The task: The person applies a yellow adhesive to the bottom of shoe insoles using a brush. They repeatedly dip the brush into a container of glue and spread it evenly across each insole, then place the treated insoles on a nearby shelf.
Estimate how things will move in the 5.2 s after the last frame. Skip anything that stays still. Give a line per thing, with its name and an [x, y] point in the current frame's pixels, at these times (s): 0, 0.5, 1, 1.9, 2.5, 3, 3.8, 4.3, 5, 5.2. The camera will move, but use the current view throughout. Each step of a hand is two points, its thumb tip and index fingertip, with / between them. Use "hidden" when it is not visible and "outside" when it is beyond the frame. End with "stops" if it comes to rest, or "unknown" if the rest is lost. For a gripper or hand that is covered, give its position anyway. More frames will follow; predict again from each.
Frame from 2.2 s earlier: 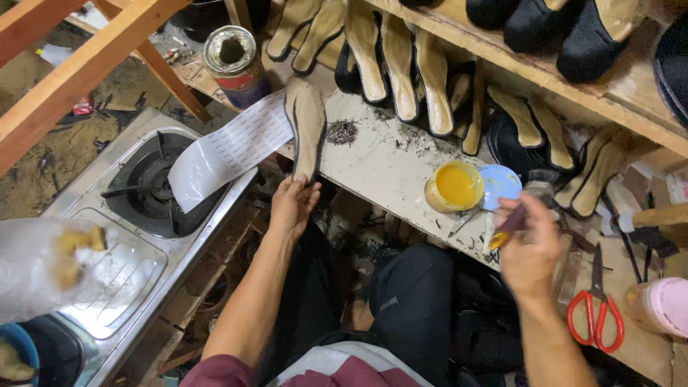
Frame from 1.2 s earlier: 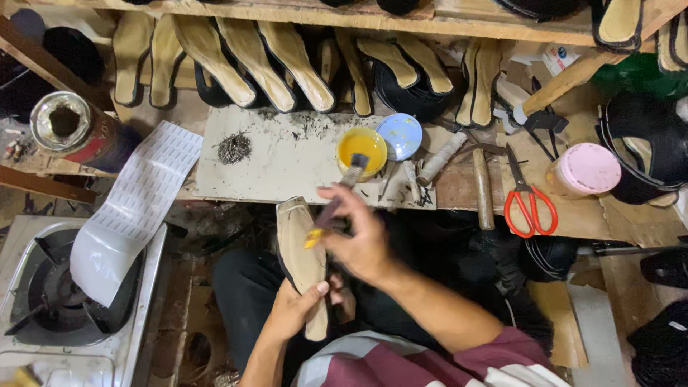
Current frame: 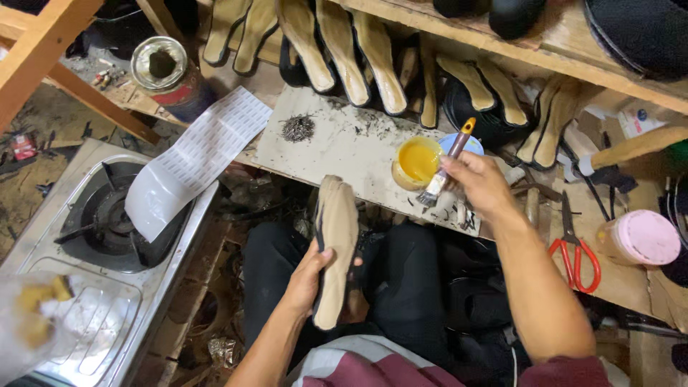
glue brush with purple and yellow handle: [449, 160] [407, 171] [383, 211] [369, 254] [438, 154] [448, 174] [390, 227] [367, 276] [404, 201] [416, 200]
tan insole with black edge: [337, 247] [358, 242] [351, 229] [310, 199] [328, 226] [343, 236] [343, 221] [330, 210] [355, 236] [357, 242]
tan insole with black edge: hidden hidden [338, 209] [293, 198] [311, 207] [327, 217] [329, 206] [310, 196] [340, 219] [343, 223]
left hand: [331, 251]/[338, 227] [354, 250]/[361, 216] [325, 218]/[358, 210] [298, 200]/[312, 175] [314, 229]/[323, 201] [326, 241]/[343, 213] [331, 225]/[345, 197] [315, 212]/[323, 185] [343, 242]/[353, 208] [345, 251]/[354, 215]
right hand: [440, 156]/[434, 163] [390, 177]/[398, 165] [371, 226]/[369, 220] [375, 264]/[372, 254] [426, 160]/[434, 155] [431, 190]/[428, 180] [375, 239]/[377, 230] [356, 291]/[361, 283] [387, 203]/[390, 196] [390, 199]/[398, 189]

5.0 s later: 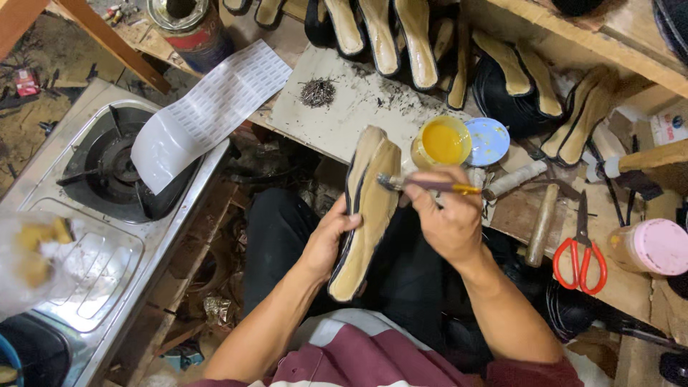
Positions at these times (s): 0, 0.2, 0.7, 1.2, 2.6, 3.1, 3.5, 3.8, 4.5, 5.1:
glue brush with purple and yellow handle: [428, 185] [442, 185] [369, 280] [416, 237] [601, 138] [598, 137] [593, 141] [603, 135] [604, 125] [600, 122]
tan insole with black edge: [369, 215] [370, 221] [341, 182] [332, 169] [576, 114] [572, 111] [571, 108] [570, 106] stops
tan insole with black edge: [356, 196] [358, 201] [319, 169] [301, 155] [314, 208] [323, 214] [324, 214] stops
left hand: [357, 220]/[369, 186] [357, 229]/[370, 193] [326, 180]/[329, 149] [330, 184]/[307, 147] [318, 220]/[305, 187] [324, 224]/[315, 191] [316, 217]/[319, 190] [318, 218]/[326, 193] stops
right hand: [410, 185]/[414, 178] [414, 181]/[424, 172] [359, 286]/[359, 271] [404, 240]/[405, 221] [589, 141]/[621, 120] [579, 142]/[613, 124] [584, 140]/[616, 121] [586, 141]/[619, 121] [586, 128]/[611, 109] [591, 124]/[614, 107]

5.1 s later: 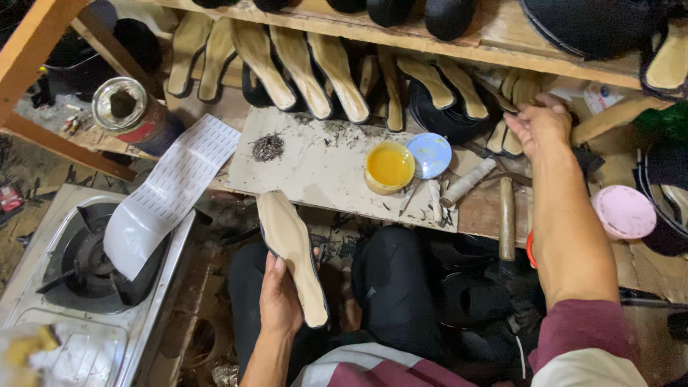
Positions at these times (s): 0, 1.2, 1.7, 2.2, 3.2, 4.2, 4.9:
glue brush with purple and yellow handle: [529, 105] [545, 119] [411, 152] [416, 159] [354, 215] [341, 268] [411, 170]
tan insole with black edge: [292, 254] [299, 258] [306, 264] [299, 268] [326, 263] [301, 219] [284, 236]
left hand: [280, 260]/[288, 233] [287, 260]/[295, 238] [300, 268]/[297, 229] [283, 256]/[286, 218] [286, 239]/[319, 212] [288, 227]/[291, 190] [262, 239]/[272, 204]
right hand: [520, 110]/[537, 89] [537, 114]/[543, 101] [401, 157]/[405, 154] [409, 165]/[413, 164] [339, 230]/[341, 223] [322, 283]/[328, 268] [392, 182]/[395, 175]

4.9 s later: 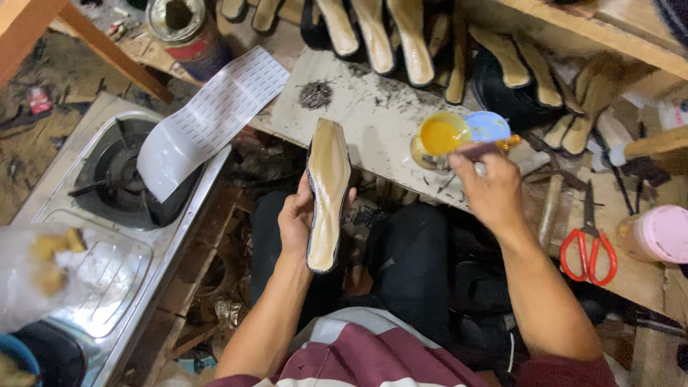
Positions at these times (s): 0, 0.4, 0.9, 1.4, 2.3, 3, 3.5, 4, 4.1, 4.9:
glue brush with purple and yellow handle: [475, 152] [471, 129] [468, 153] [416, 201] [429, 185] [444, 173] [480, 123] [473, 151] [451, 164] [406, 206]
tan insole with black edge: [327, 193] [341, 208] [367, 221] [360, 218] [367, 214] [370, 218] [340, 193] [346, 197] [350, 195] [353, 174]
left hand: [307, 192]/[320, 159] [325, 210]/[334, 174] [350, 226]/[365, 184] [344, 224]/[357, 179] [352, 224]/[366, 177] [353, 227]/[365, 181] [334, 205]/[346, 184] [343, 231]/[345, 188] [348, 230]/[348, 189] [352, 204]/[354, 176]
right hand: [451, 161]/[455, 154] [459, 139]/[465, 134] [448, 162]/[449, 153] [405, 215]/[405, 204] [412, 198]/[411, 192] [415, 181]/[419, 171] [463, 130]/[468, 128] [460, 158]/[455, 151] [441, 175]/[436, 167] [398, 217]/[396, 211]

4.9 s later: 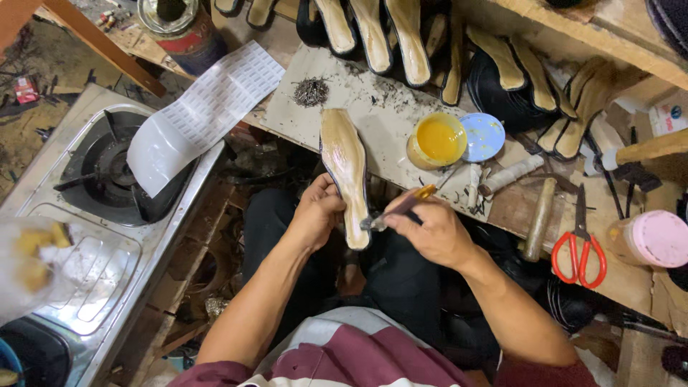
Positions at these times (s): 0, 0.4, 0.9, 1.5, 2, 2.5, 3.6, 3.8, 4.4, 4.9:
glue brush with purple and yellow handle: [399, 207] [400, 207] [394, 227] [389, 240] [383, 258] [424, 243] [445, 222] [458, 220] [522, 232] [423, 248]
tan insole with black edge: [346, 174] [344, 175] [325, 158] [334, 157] [338, 160] [328, 164] [394, 170] [411, 165] [491, 164] [351, 194]
left hand: [344, 204]/[347, 176] [346, 212]/[346, 170] [338, 194]/[327, 159] [349, 195]/[336, 157] [350, 197]/[339, 158] [336, 200]/[327, 158] [372, 212]/[383, 196] [356, 226]/[367, 227] [352, 239]/[358, 241] [366, 231]/[373, 208]
right hand: [390, 218]/[389, 213] [390, 216]/[388, 211] [386, 237]/[391, 221] [381, 239]/[380, 222] [390, 253]/[378, 242] [415, 252]/[416, 241] [427, 241]/[454, 202] [439, 237]/[469, 201] [495, 242]/[545, 215] [414, 270]/[429, 232]

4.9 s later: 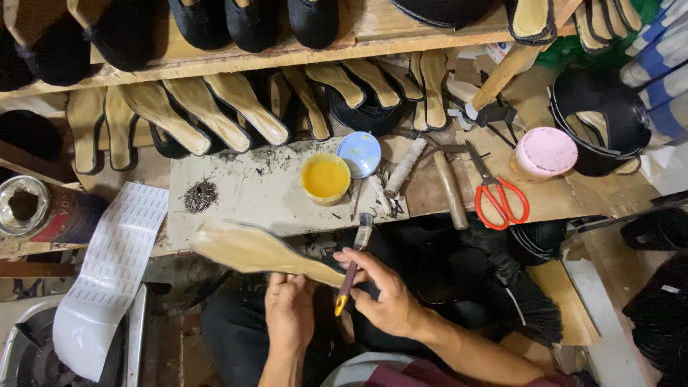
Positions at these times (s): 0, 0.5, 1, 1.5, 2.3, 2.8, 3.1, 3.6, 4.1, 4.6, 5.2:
glue brush with purple and yellow handle: [353, 266] [392, 204] [347, 260] [457, 116] [441, 78] [424, 156] [453, 278] [586, 325] [637, 357] outside [648, 373]
tan insole with black edge: [269, 255] [264, 269] [285, 247] [409, 94] [424, 71] [422, 100] stops
left hand: [299, 280]/[296, 255] [291, 293]/[290, 274] [309, 275]/[313, 256] [300, 297]/[307, 276] [300, 309]/[307, 291] [288, 309]/[304, 310] [251, 298]/[263, 322] [295, 296]/[303, 306] [302, 289]/[305, 303] [303, 290]/[305, 300] [305, 297]/[305, 297]
right hand: [358, 289]/[347, 249] [388, 219]/[387, 190] [357, 285]/[344, 241] [455, 146]/[471, 96] [443, 93]/[448, 54] [433, 163]/[427, 139] [448, 284]/[451, 269] [580, 350]/[580, 317] [615, 375]/[639, 345] outside outside/[645, 361]

